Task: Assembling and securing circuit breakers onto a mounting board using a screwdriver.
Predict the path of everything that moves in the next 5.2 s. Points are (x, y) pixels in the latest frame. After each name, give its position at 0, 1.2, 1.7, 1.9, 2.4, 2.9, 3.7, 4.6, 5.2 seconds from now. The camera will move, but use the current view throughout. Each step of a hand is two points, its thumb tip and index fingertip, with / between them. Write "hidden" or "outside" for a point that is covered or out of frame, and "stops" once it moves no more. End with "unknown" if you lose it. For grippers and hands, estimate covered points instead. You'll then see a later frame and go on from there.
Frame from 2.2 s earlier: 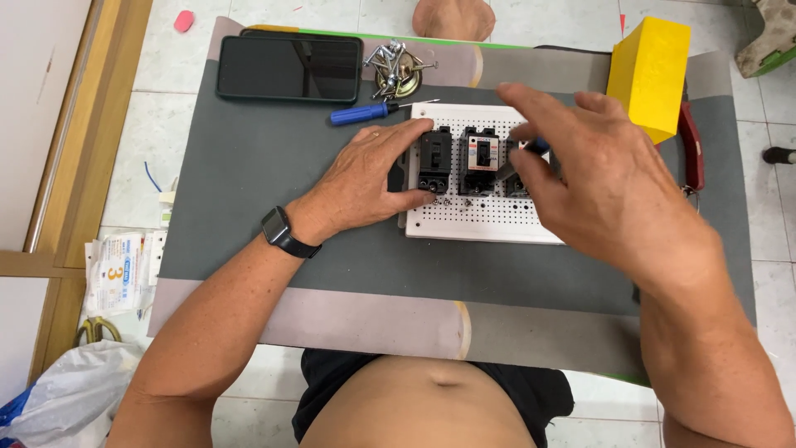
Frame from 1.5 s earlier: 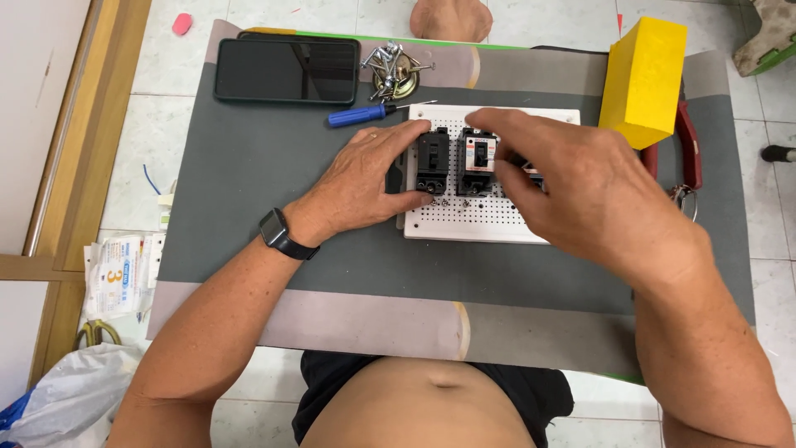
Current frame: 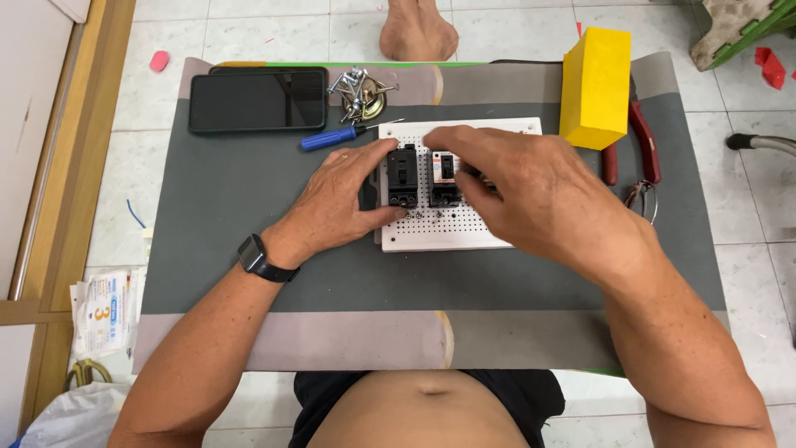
black precision screwdriver with blue cap: (470, 169) (472, 174) (484, 159) (477, 167) (472, 162) (475, 166) (474, 163) (479, 162) (481, 161)
right hand: (469, 176)/(437, 137) (466, 181)/(431, 136) (454, 151)/(469, 128) (477, 167)/(445, 122) (451, 166)/(436, 105) (468, 172)/(431, 128) (472, 173)/(437, 119) (477, 165)/(447, 117) (480, 164)/(452, 121)

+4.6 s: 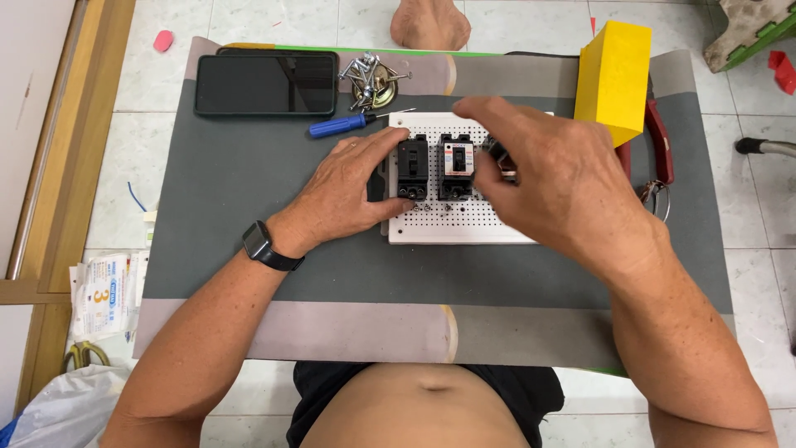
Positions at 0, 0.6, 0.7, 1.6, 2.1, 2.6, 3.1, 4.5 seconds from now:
right hand: (493, 156)/(466, 104) (496, 154)/(471, 108) (490, 155)/(469, 109) (497, 152)/(473, 110) (484, 143)/(488, 118) (494, 156)/(466, 106) (480, 149)/(487, 125) (489, 151)/(475, 120)

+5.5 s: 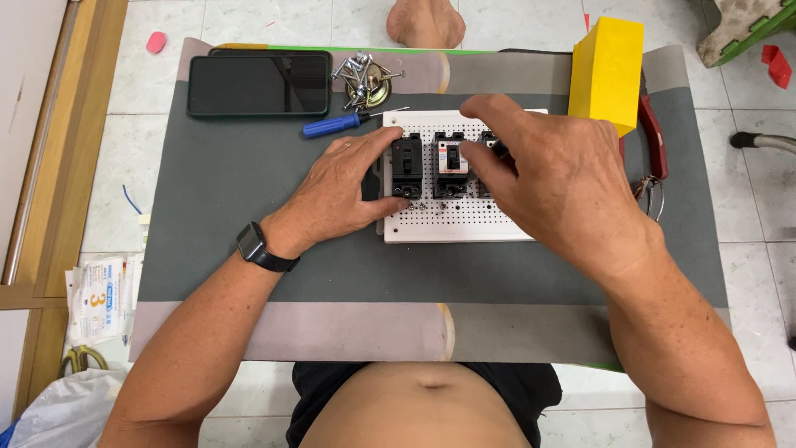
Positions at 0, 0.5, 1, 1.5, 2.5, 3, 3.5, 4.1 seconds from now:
black precision screwdriver with blue cap: (499, 149) (493, 153) (502, 150) (493, 152) (489, 155) (487, 153) (494, 150) (487, 166)
right hand: (477, 144)/(474, 111) (493, 163)/(460, 102) (481, 140)/(479, 103) (494, 157)/(465, 97) (495, 165)/(461, 101) (479, 160)/(450, 93) (487, 162)/(457, 86) (483, 170)/(449, 120)

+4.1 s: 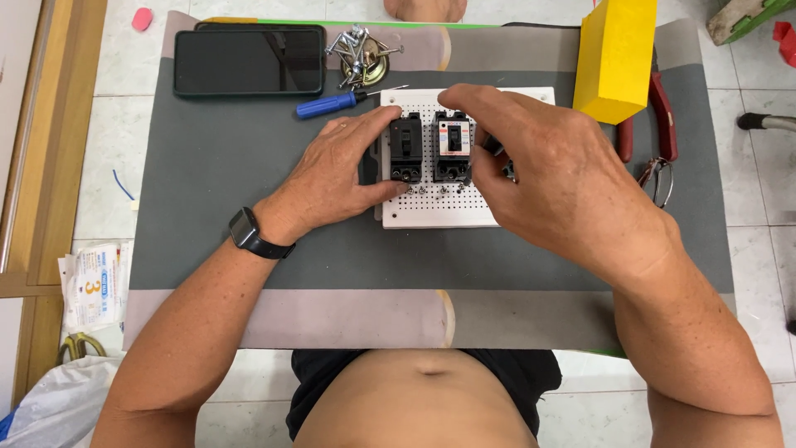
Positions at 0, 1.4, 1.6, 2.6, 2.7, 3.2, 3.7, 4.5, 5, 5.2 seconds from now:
black precision screwdriver with blue cap: (491, 146) (491, 137) (491, 139) (488, 148) (489, 148) (493, 153) (493, 152) (484, 166) (479, 175) (462, 184)
right hand: (486, 150)/(450, 96) (487, 139)/(458, 90) (488, 142)/(459, 92) (483, 153)/(460, 102) (483, 151)/(461, 108) (469, 157)/(484, 140) (481, 155)/(477, 116) (476, 161)/(470, 125) (481, 182)/(471, 161) (452, 148)/(489, 155)

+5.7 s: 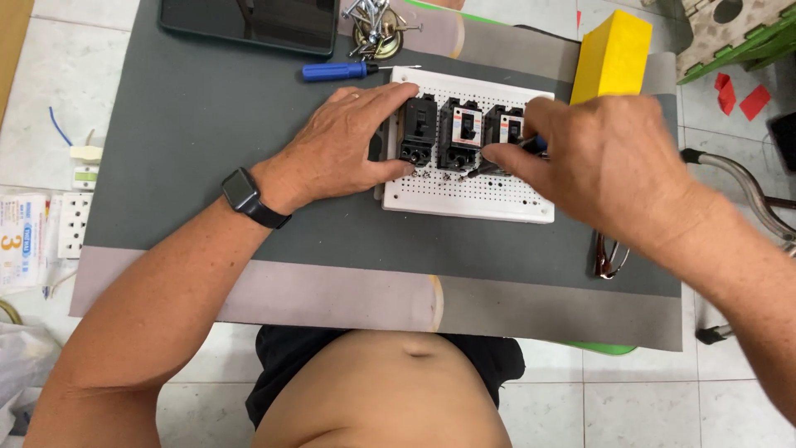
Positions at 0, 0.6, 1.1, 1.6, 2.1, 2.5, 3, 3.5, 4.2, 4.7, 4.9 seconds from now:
black precision screwdriver with blue cap: (516, 153) (502, 154) (509, 145) (509, 159) (529, 152) (527, 167) (539, 172) (537, 173) (537, 183) stops
right hand: (498, 146)/(554, 142) (501, 154)/(484, 129) (482, 132)/(482, 91) (521, 153)/(500, 115) (538, 160)/(518, 116) (541, 165)/(542, 132) (557, 170)/(561, 135) (558, 172)/(560, 139) (550, 183)/(554, 152) (552, 178)/(555, 147) (558, 174)/(563, 143)

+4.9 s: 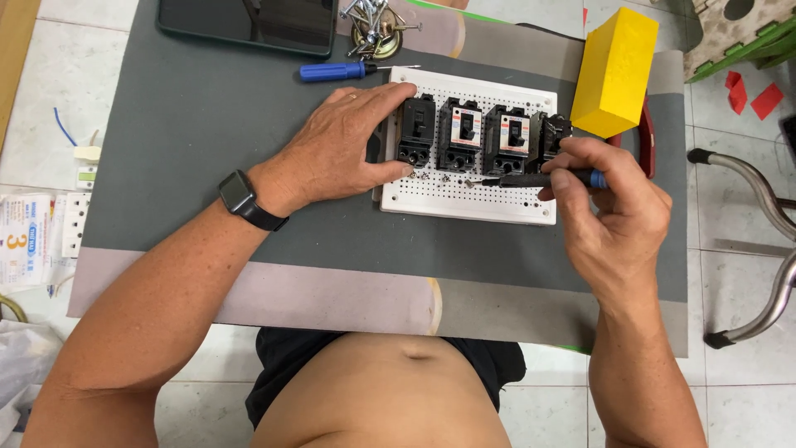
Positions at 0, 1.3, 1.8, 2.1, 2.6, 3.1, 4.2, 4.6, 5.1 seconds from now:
black precision screwdriver with blue cap: (541, 180) (536, 199) (537, 202) (537, 205) (535, 209) (529, 209) (529, 177) (527, 175) (520, 176)
small terminal screw with washer: (469, 183) (457, 203) (447, 204) (447, 207) (447, 206) (443, 207) (465, 183) stops
left hand: (400, 174)/(410, 90) (448, 222)/(463, 177) (447, 206)/(440, 204) (448, 207)/(439, 206) (450, 205)/(439, 209) (446, 209)/(438, 209) (426, 209)/(421, 195) (425, 216)/(415, 208) (422, 221)/(423, 208)
right hand: (558, 176)/(565, 145) (569, 192)/(578, 168) (571, 194)/(577, 173) (569, 197)/(576, 175) (566, 204)/(571, 194) (531, 214)/(561, 186) (539, 177)/(547, 145) (533, 176)/(537, 143) (526, 179)/(521, 144)

